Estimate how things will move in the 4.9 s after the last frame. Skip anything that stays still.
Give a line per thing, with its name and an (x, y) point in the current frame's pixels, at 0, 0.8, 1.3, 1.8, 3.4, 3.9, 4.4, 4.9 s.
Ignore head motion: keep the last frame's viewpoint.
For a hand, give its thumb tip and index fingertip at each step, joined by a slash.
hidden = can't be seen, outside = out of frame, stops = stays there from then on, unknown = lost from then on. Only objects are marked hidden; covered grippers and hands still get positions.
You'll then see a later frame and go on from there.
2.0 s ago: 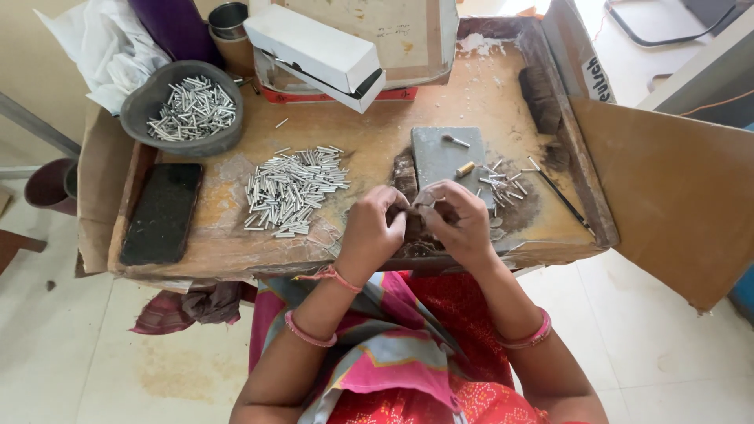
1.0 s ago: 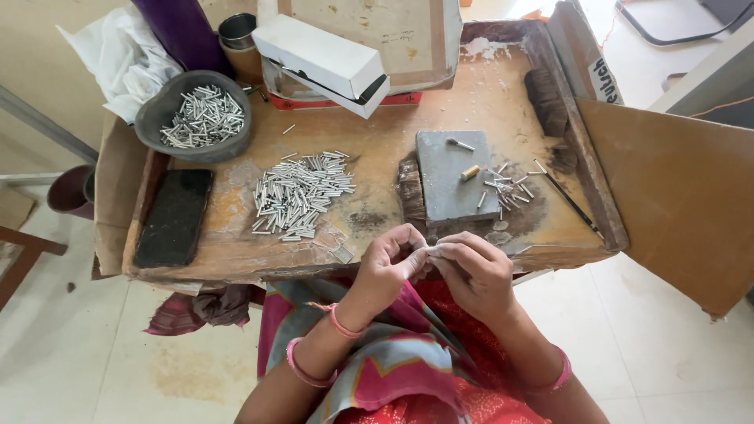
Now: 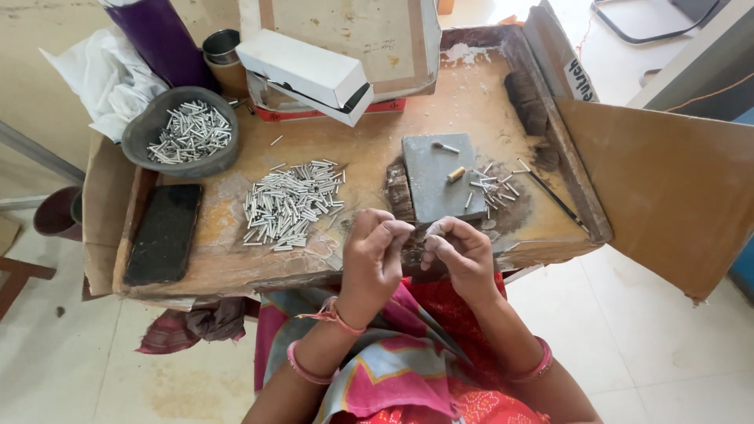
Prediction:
small white tube: hidden hidden (436, 260) (434, 258) hidden hidden (278, 345) (370, 283)
left hand: (399, 234)/(404, 227) (423, 269)/(431, 260) (432, 265)/(424, 260) (430, 265)/(420, 262) (479, 379)/(483, 382) unknown
right hand: (430, 241)/(431, 237) (446, 270)/(439, 258) (456, 262)/(452, 257) (449, 260)/(447, 256) unknown

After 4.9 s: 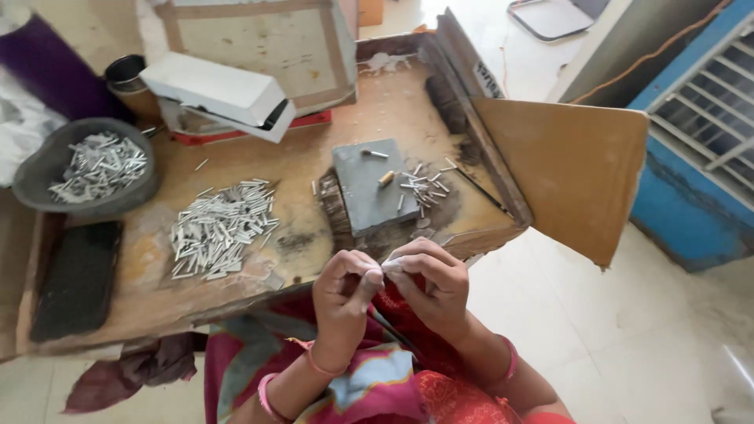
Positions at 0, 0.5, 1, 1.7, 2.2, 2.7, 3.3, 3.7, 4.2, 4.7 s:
small white tube: (383, 269) (446, 208) hidden hidden hidden hidden hidden hidden hidden hidden
left hand: (381, 272)/(370, 276) (410, 248)/(390, 217) (380, 250)/(382, 202) (389, 222)/(389, 214) (414, 252)/(417, 244) (410, 247)/(407, 248) (353, 175)/(363, 167) (358, 240)/(369, 227) (426, 249)/(433, 239) (421, 264)/(431, 253)
right hand: (392, 271)/(394, 267) (451, 212)/(453, 212) (403, 225)/(398, 216) (399, 221)/(398, 211) (425, 246)/(424, 247) (417, 255)/(423, 244) (434, 237)/(433, 233) (431, 236)/(433, 232) (446, 243)/(440, 242) (444, 263)/(437, 248)

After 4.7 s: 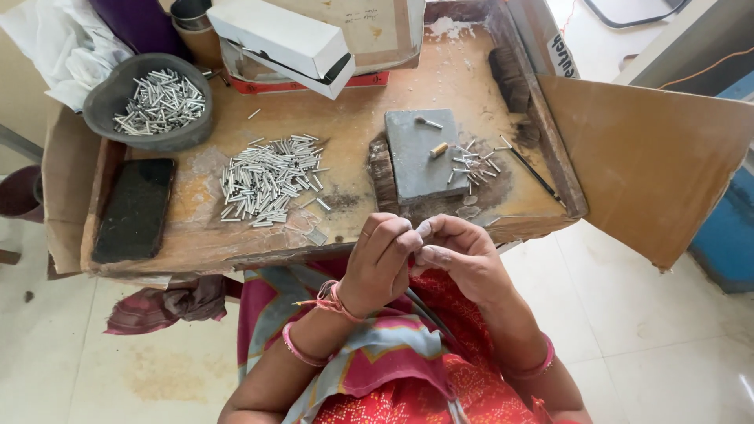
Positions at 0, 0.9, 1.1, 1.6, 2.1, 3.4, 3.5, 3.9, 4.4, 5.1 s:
left hand: (409, 248)/(418, 236) (419, 248)/(409, 245) (417, 250)/(408, 246) (417, 251)/(407, 246) (415, 250)/(405, 246) (417, 247)/(411, 245) (418, 250)/(412, 245) (410, 247)/(404, 245) (402, 245)/(395, 241) (410, 248)/(401, 247)
right hand: (434, 247)/(427, 233) (440, 245)/(437, 238) (438, 247)/(436, 242) (437, 248)/(435, 241) (437, 250)/(433, 243) (437, 251)/(441, 240) (435, 250)/(439, 242) (423, 246)/(425, 237) (417, 245)/(422, 232) (421, 249)/(428, 243)

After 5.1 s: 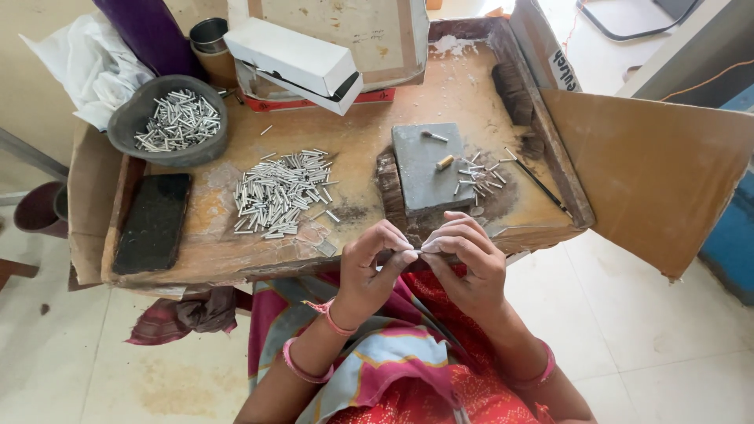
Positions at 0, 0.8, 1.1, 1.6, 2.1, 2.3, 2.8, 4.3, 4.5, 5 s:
small white tube: (418, 252) (421, 259) (409, 243) (441, 184) hidden hidden hidden hidden hidden hidden
small white tube: (332, 216) (332, 216) (332, 216) (332, 216) (332, 216) (332, 216) (332, 216) hidden hidden (431, 228)
left hand: (413, 253)/(405, 252) (417, 260)/(409, 261) (407, 251)/(397, 251) (406, 238)/(389, 203) (380, 218)/(375, 180) (374, 211)/(374, 184) (384, 198)/(383, 191) (332, 223)/(340, 212) (331, 217)/(341, 200) (420, 236)/(424, 225)
right hand: (424, 253)/(430, 247) (426, 263)/(433, 255) (415, 258)/(418, 250) (443, 196)/(449, 194) (400, 194)/(397, 185) (391, 198)/(390, 188) (395, 194)/(395, 186) (429, 245)/(430, 236) (427, 243)/(428, 236) (442, 230)/(436, 231)

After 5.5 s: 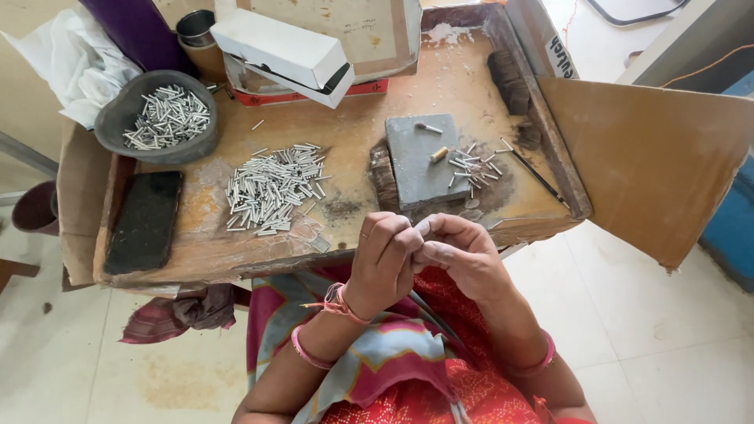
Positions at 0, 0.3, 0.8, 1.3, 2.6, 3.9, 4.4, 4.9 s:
small white tube: (419, 230) (417, 234) (428, 243) (426, 239) (409, 240) stops
left hand: (413, 245)/(418, 235) (413, 247)/(421, 242) (424, 252)/(415, 246) (424, 248)/(416, 245) (405, 243)/(398, 243) (401, 242)/(392, 244) (405, 244)/(398, 250) (405, 242)/(393, 244)
right hand: (437, 240)/(427, 231) (433, 254)/(437, 246) (447, 246)/(445, 240) (438, 246)/(438, 239) (419, 243)/(423, 234) (412, 242)/(416, 235) (413, 249)/(419, 244) (411, 244)/(414, 239)

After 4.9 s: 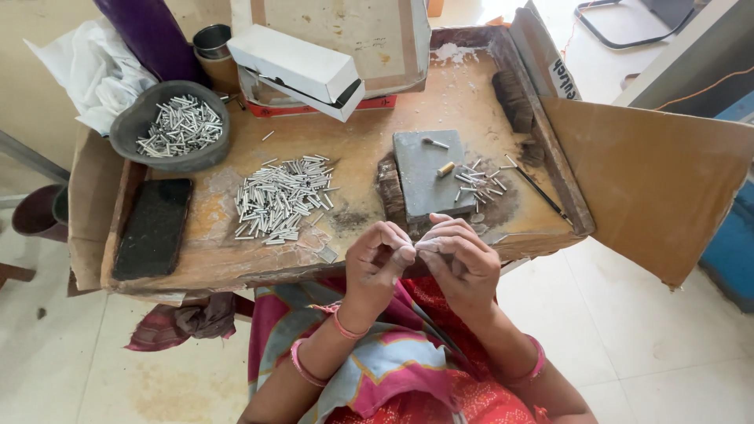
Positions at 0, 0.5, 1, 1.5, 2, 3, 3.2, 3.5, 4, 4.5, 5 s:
small white tube: (415, 249) (415, 233) (430, 205) (444, 180) stops
left hand: (413, 249)/(401, 251) (406, 235)/(399, 238) (396, 220)/(379, 185) (371, 202)/(378, 190) (384, 204)/(384, 197) (411, 244)/(406, 242) (410, 252)/(408, 249) (383, 236)/(380, 233) (384, 231)/(383, 232) (440, 183)/(443, 172) (424, 190)/(437, 177)
right hand: (420, 251)/(423, 247) (418, 237)/(419, 228) (423, 204)/(424, 194) (393, 205)/(394, 198) (400, 200)/(402, 190) (423, 251)/(426, 234) (426, 251)/(428, 244) (420, 237)/(419, 231) (397, 244)/(399, 221) (452, 233)/(450, 225) (446, 234)/(447, 227)

